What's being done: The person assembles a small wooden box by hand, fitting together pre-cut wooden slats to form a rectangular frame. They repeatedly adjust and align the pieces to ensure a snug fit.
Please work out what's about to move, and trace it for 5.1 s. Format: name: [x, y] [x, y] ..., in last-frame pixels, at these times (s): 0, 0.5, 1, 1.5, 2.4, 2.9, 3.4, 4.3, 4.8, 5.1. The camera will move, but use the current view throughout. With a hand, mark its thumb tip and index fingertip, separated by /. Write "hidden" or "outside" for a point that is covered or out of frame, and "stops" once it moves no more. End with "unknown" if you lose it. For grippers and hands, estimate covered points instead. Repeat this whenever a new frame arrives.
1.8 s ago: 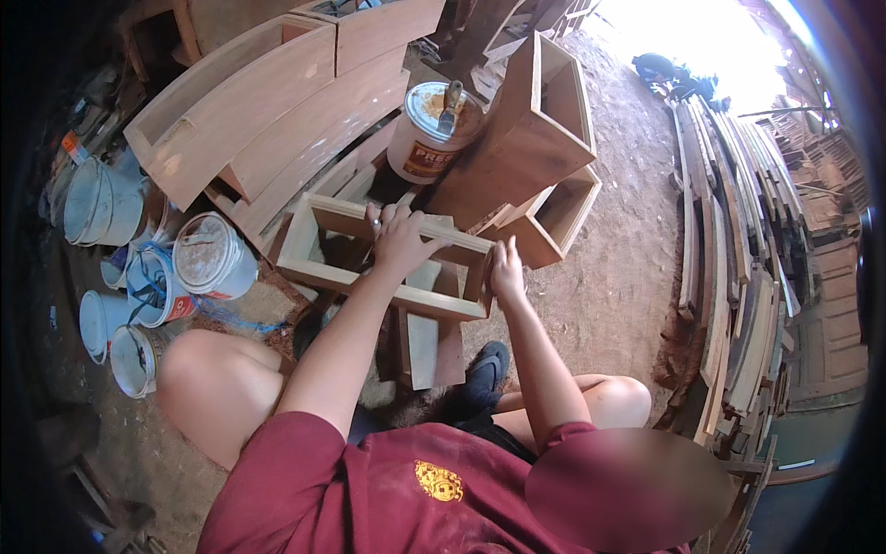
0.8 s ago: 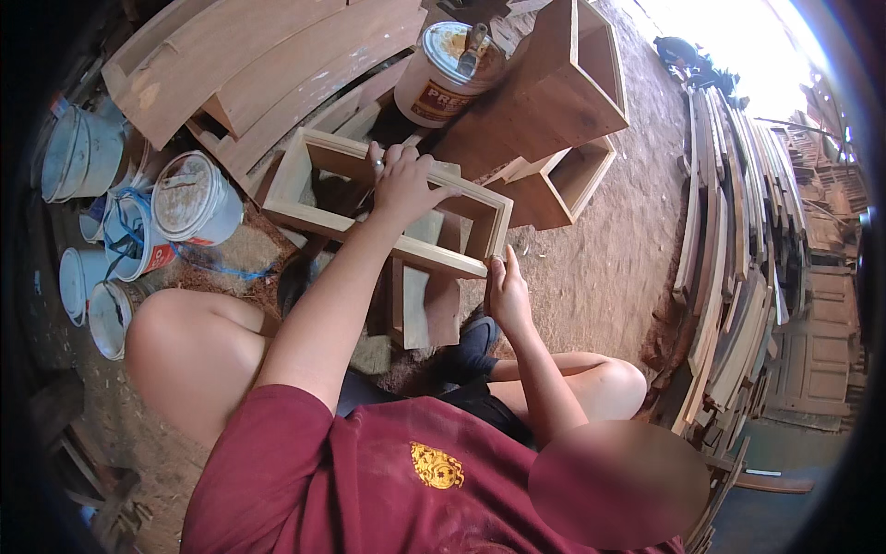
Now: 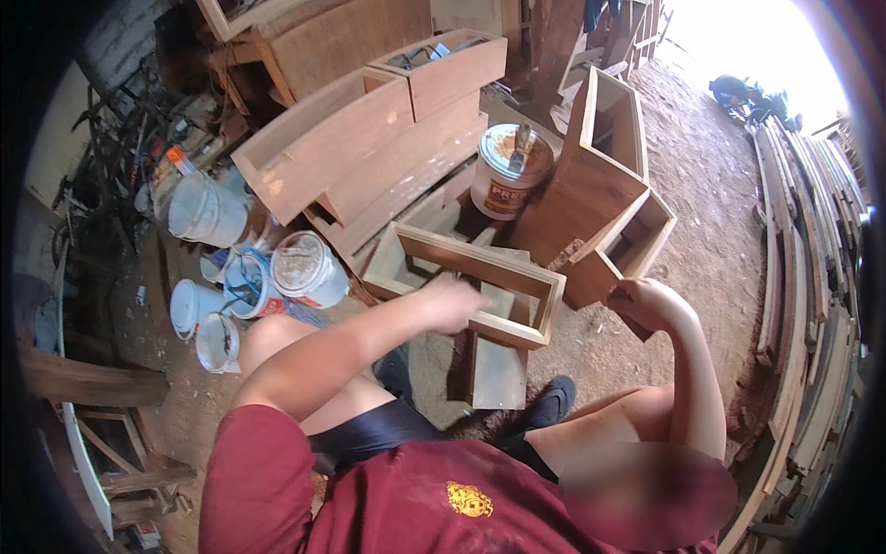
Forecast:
folded brown sandpaper: [633, 317] [635, 332] [626, 338] [626, 344] [579, 341] [561, 350] [564, 361] [561, 351] [567, 350] [567, 355]
left hand: [481, 320]/[480, 313] [493, 462]/[507, 463] [496, 386]/[499, 381] [415, 430]/[422, 405] [474, 422]/[490, 417] [441, 430]/[460, 460] [480, 327]/[484, 299] [468, 331]/[452, 310] stops
right hand: [615, 310]/[620, 305] [617, 325]/[626, 328] [612, 335]/[622, 338] [607, 340]/[609, 340] [567, 326]/[579, 341] [549, 341]/[557, 352] stops

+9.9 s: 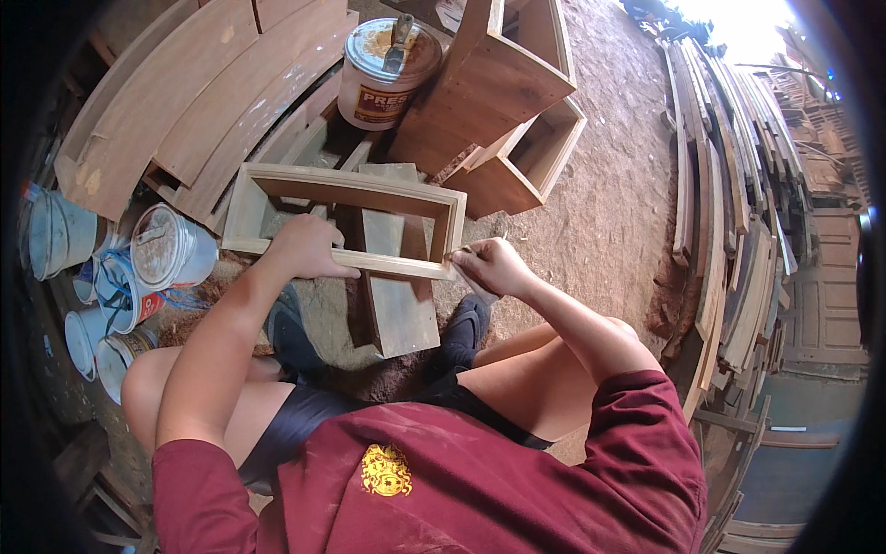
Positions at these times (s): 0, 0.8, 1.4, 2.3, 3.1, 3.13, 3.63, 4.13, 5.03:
long pale wooden box frame: [345, 220] [340, 224] [346, 225] [403, 260] [459, 318] [459, 318] [417, 295] [446, 305] [345, 226]
folded brown sandpaper: [471, 276] [474, 280] [648, 259] [617, 406] [553, 455] [534, 464] [548, 473] [528, 419] [465, 264]
left hand: [356, 279]/[328, 253] [354, 278]/[327, 252] [355, 276]/[330, 251] [402, 293]/[409, 252] [554, 428]/[579, 422] [533, 436]/[559, 433] [377, 276]/[411, 237] [387, 302]/[395, 264] [361, 278]/[336, 254]
right hand: [453, 261]/[471, 273] [455, 263]/[469, 274] [651, 230]/[641, 239] [635, 391]/[622, 378] [546, 458]/[533, 450] [527, 468]/[512, 461] [530, 477]/[524, 470] [640, 332]/[637, 334] [458, 267]/[469, 256]

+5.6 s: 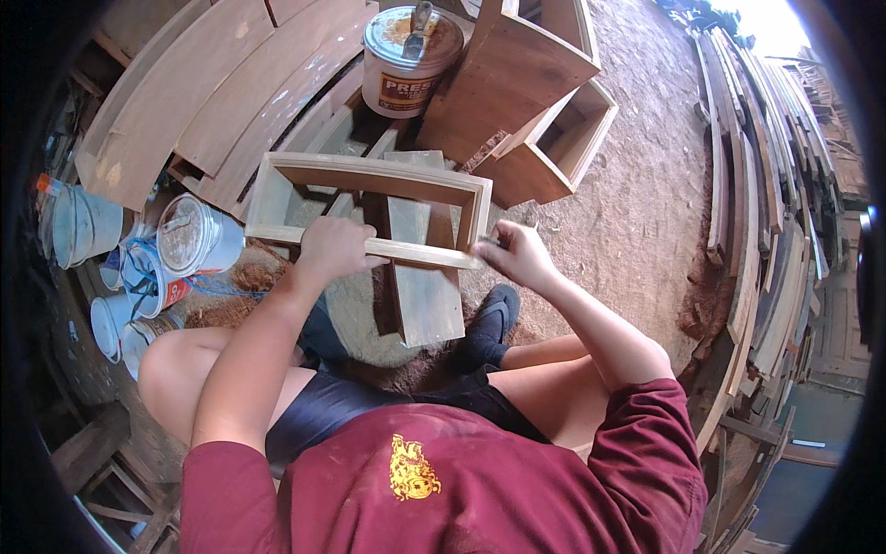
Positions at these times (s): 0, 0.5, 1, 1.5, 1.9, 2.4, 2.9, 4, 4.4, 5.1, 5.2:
folded brown sandpaper: [489, 251] [491, 265] [489, 273] [489, 278] [489, 276] [488, 269] [486, 274] [493, 263] [493, 277] stops
right hand: [478, 242]/[500, 244] [478, 231]/[494, 247] [474, 249]/[490, 265] [477, 249]/[494, 263] [473, 252]/[497, 264] [472, 252]/[495, 259] [471, 248]/[491, 255] [473, 236]/[493, 251] stops

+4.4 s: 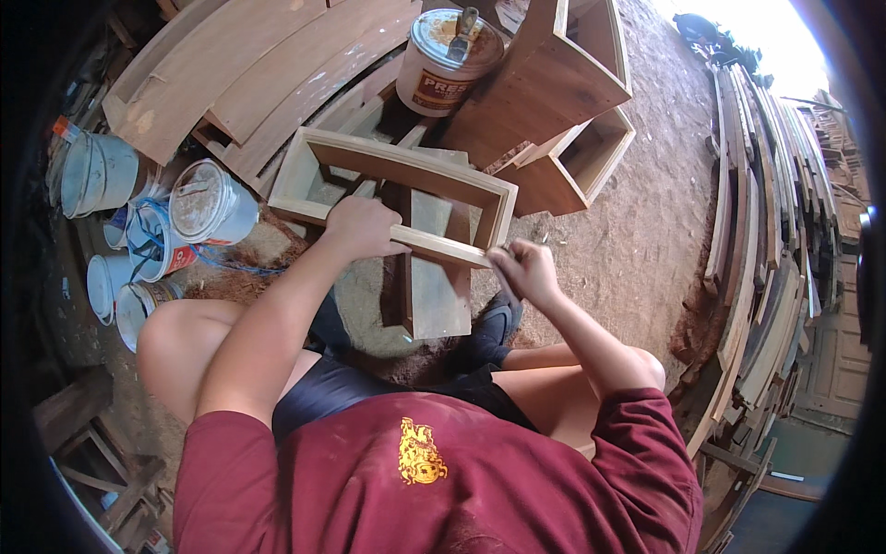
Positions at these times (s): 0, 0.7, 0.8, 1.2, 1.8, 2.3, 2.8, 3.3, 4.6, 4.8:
long pale wooden box frame: [393, 198] [391, 198] [391, 197] [392, 195] [396, 195] [398, 182] [397, 184] [404, 228] [407, 226] [386, 211]
folded brown sandpaper: [504, 280] [505, 276] [505, 276] [512, 262] [569, 242] [629, 243] [609, 215] [605, 208] [591, 192] [598, 191]
left hand: [402, 252]/[381, 234] [404, 253]/[387, 232] [403, 253]/[386, 232] [407, 254]/[386, 231] [410, 251]/[391, 228] [429, 179]/[391, 168] [423, 191]/[403, 166] [415, 275]/[419, 259] [399, 274]/[405, 264] [372, 247]/[382, 235]
right hand: [491, 250]/[511, 262] [496, 244]/[509, 258] [494, 247]/[511, 259] [499, 237]/[512, 248] [545, 224]/[559, 220] [607, 220]/[619, 224] [594, 194]/[594, 196] [587, 187]/[588, 187] [567, 181]/[580, 191] [575, 180]/[585, 190]

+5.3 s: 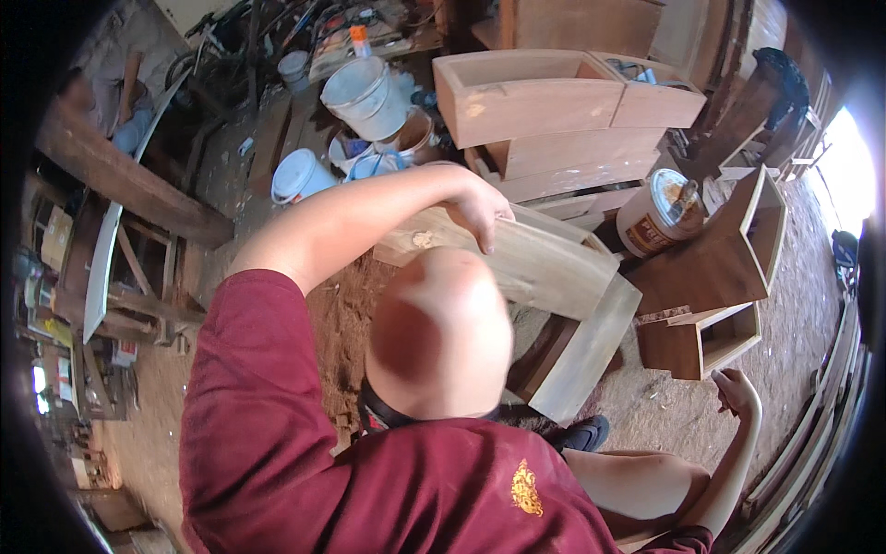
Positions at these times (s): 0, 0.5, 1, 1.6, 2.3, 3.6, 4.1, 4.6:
long pale wooden box frame: [505, 256] [379, 256] [347, 291] [334, 306] stops
folded brown sandpaper: [724, 397] [736, 407] [732, 369] [712, 367] [696, 365] [699, 387] [701, 384] [716, 401]
left hand: [486, 254]/[506, 239] [370, 295]/[366, 269] [353, 327]/[353, 312] [567, 168]/[563, 156] [673, 253]/[680, 225] unknown
right hand: [717, 372]/[718, 389] [731, 378]/[732, 395] [719, 359]/[729, 363] [740, 361]/[737, 365] [697, 354]/[698, 358] [705, 358]/[699, 369] [706, 355]/[700, 367] [721, 378]/[715, 383]

